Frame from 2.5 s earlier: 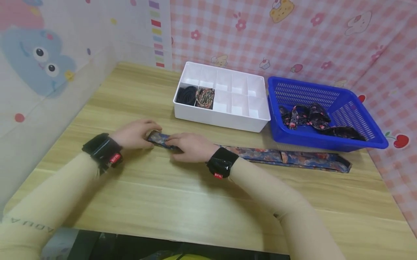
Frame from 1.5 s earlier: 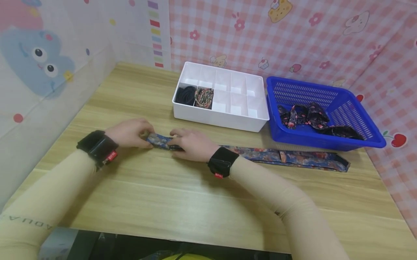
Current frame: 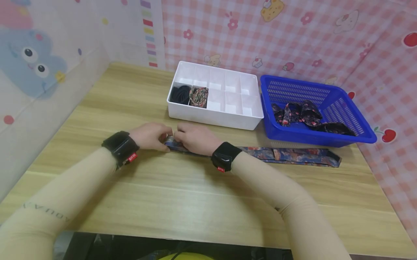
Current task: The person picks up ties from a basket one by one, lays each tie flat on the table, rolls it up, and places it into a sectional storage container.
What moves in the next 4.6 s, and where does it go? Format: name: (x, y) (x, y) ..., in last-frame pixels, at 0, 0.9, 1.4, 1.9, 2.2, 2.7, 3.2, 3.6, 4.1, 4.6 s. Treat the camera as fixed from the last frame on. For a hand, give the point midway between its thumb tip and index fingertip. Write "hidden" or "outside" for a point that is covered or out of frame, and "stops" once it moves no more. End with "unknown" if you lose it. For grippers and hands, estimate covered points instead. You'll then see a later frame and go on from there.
blue and orange patterned tie: (254, 152) (267, 153) (266, 153) (262, 153) (262, 153) (266, 151) (261, 153) (262, 153) (225, 147) (224, 150)
left hand: (170, 145) (199, 144) (192, 149) (187, 147) (195, 137) (204, 150) (201, 148) (204, 139) (215, 146) (216, 152)
right hand: (181, 141) (201, 143) (203, 143) (199, 145) (198, 140) (217, 146) (211, 146) (208, 141) (228, 148) (229, 148)

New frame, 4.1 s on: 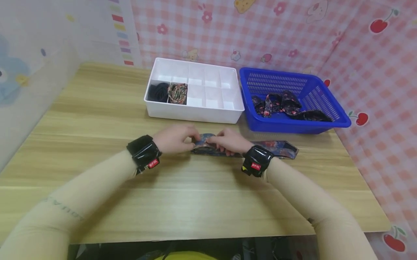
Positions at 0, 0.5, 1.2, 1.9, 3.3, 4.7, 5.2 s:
blue and orange patterned tie: (207, 143) (207, 146) (194, 143) (214, 148) (197, 136) (188, 134) (208, 135)
left hand: (197, 143) (199, 149) (193, 138) (214, 143) (197, 130) (189, 131) (210, 125)
right hand: (211, 144) (212, 144) (199, 138) (219, 147) (202, 133) (197, 135) (215, 129)

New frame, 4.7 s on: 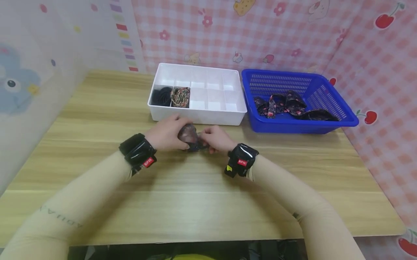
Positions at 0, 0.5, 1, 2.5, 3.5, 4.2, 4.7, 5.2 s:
blue and orange patterned tie: (191, 136) (210, 137) (211, 136) (213, 140) (203, 85) (204, 102) (204, 102) (201, 104)
left hand: (191, 133) (212, 127) (204, 133) (208, 142) (202, 86) (203, 95) (201, 103) (205, 86)
right hand: (200, 138) (218, 131) (217, 135) (214, 137) (232, 126) stops

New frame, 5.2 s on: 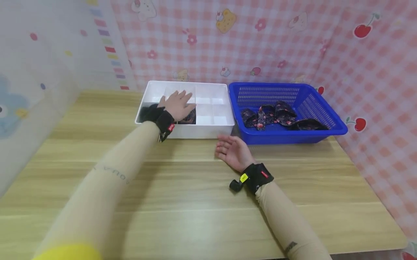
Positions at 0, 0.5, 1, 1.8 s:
dark floral tie: (269, 116) (269, 116) (256, 120) (253, 107)
left hand: (192, 100) (195, 110) stops
right hand: (221, 137) (232, 106) (249, 109) (247, 96)

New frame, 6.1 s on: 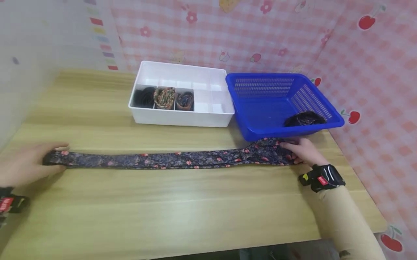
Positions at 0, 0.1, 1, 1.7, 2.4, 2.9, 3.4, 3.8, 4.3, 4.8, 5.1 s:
dark floral tie: (179, 160) (182, 161) (201, 155) (188, 156) (219, 157) (220, 155) (219, 156) (219, 156) (226, 157) (231, 156) (233, 157)
left hand: (74, 153) (68, 156) (86, 148) (80, 147) (103, 129) (123, 133) (109, 153) (106, 156) (121, 142) (137, 152) (134, 158)

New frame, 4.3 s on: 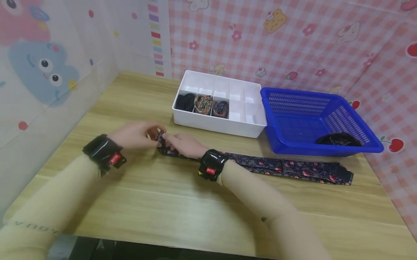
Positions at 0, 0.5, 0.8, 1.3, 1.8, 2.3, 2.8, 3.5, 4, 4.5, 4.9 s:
dark floral tie: (254, 165) (259, 164) (260, 165) (258, 165) (265, 164) (265, 164) (261, 164) (266, 164) (268, 163) (256, 161) (227, 157)
left hand: (164, 138) (175, 148) (172, 153) (171, 146) (188, 144) (188, 154) (185, 151) (199, 143) (194, 153) (189, 143) (204, 144)
right hand: (167, 143) (190, 149) (187, 149) (181, 149) (200, 150) (202, 148) (200, 150) (206, 150) (211, 152) (198, 145) (214, 149)

